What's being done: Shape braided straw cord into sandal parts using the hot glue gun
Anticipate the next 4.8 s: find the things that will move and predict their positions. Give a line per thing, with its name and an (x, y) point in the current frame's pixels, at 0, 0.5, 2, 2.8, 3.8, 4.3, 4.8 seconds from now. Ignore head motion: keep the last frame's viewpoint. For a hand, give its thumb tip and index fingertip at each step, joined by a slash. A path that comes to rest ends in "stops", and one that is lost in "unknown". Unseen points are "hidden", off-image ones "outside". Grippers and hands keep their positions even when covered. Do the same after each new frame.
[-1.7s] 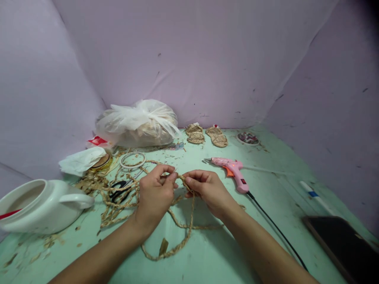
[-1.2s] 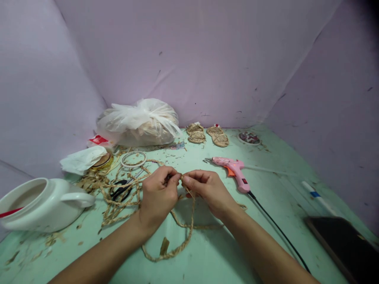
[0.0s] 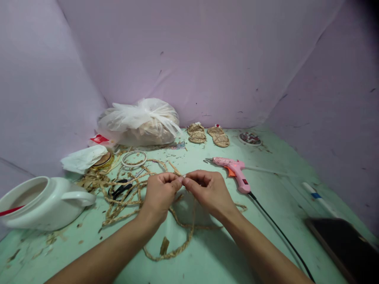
braided straw cord: (194, 208) (197, 208) (197, 206) (197, 205) (198, 212) (197, 216) (195, 213)
right hand: (184, 180)/(181, 183) (189, 174)/(189, 182) (190, 172)/(191, 180) (186, 177)/(189, 182) (192, 174)/(190, 179) (188, 182)/(182, 184) (187, 178)/(185, 180)

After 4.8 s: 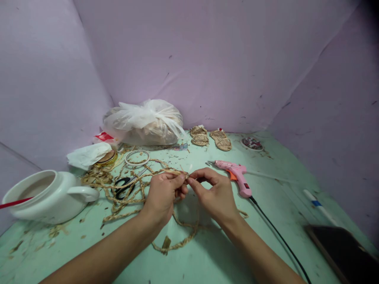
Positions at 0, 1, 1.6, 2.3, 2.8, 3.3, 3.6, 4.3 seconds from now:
braided straw cord: (198, 213) (202, 211) (199, 210) (206, 209) (186, 179) (193, 184) (195, 187) (192, 184)
left hand: (189, 176)/(188, 180) (195, 182)/(193, 180) (188, 179)/(186, 179) (190, 180)/(187, 181) (186, 174)/(183, 174) (190, 182)/(187, 182) stops
right hand: (191, 179)/(189, 180) (190, 179)/(192, 176) (186, 181)/(188, 178) (189, 181)/(191, 180) (192, 187)/(193, 186) (192, 178)/(189, 181) (191, 180)/(192, 188) (184, 189)/(193, 193)

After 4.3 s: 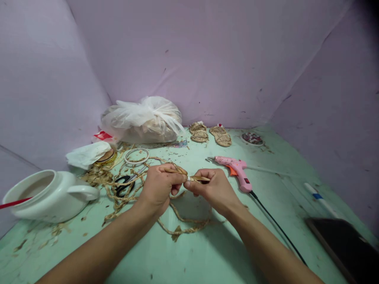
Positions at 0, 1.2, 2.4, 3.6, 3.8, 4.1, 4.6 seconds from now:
braided straw cord: (191, 180) (206, 214) (181, 217) (177, 213) (176, 212) stops
left hand: (189, 178)/(184, 179) (191, 185)/(186, 191) (188, 179)/(188, 184) (180, 174)/(179, 179) (180, 178)/(177, 186) (180, 177)/(177, 185) (187, 179)/(185, 184)
right hand: (183, 185)/(192, 189) (187, 169)/(193, 180) (192, 174)/(192, 184) (187, 179)/(188, 188) (185, 184)/(186, 190) (186, 184)/(185, 190) (192, 180)/(187, 175)

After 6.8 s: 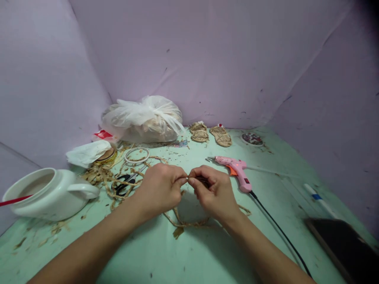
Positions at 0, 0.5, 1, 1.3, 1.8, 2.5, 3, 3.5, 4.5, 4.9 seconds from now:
braided straw cord: (177, 215) (177, 217) (172, 210) (172, 210) (169, 204) (170, 207) (173, 215) (173, 212) (174, 216) (200, 206)
left hand: (182, 181)/(184, 190) (181, 182)/(180, 192) (176, 169)/(179, 167) (174, 176)/(178, 182) (128, 146)/(136, 149) (122, 183)/(129, 179) (181, 185)/(183, 187) (177, 182)/(173, 188) (179, 183)/(175, 191) (180, 180)/(186, 182)
right hand: (191, 180)/(189, 185) (188, 179)/(191, 185) (191, 175)/(195, 180) (188, 178)/(188, 178) (191, 179)/(193, 182) (196, 171)/(198, 174) (184, 187)/(184, 189) (184, 189)/(179, 180) (186, 180)/(181, 189) (185, 182)/(185, 184)

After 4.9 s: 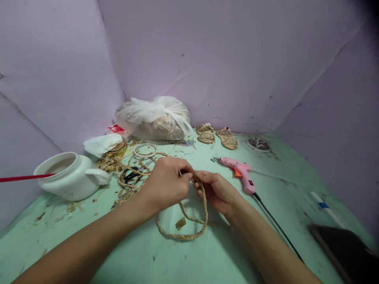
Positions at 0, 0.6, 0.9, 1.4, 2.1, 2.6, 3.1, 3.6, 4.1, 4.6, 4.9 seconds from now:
braided straw cord: (204, 198) (202, 202) (200, 201) stops
left hand: (187, 172)/(193, 175) (189, 175)/(189, 182) (189, 175)/(188, 182) (189, 176)/(188, 183) (182, 180)/(190, 181) (191, 174)/(187, 179) (190, 176)/(190, 180) (192, 173)/(188, 182) (190, 177)/(188, 182) (184, 180)/(191, 182) (190, 178)/(191, 183)

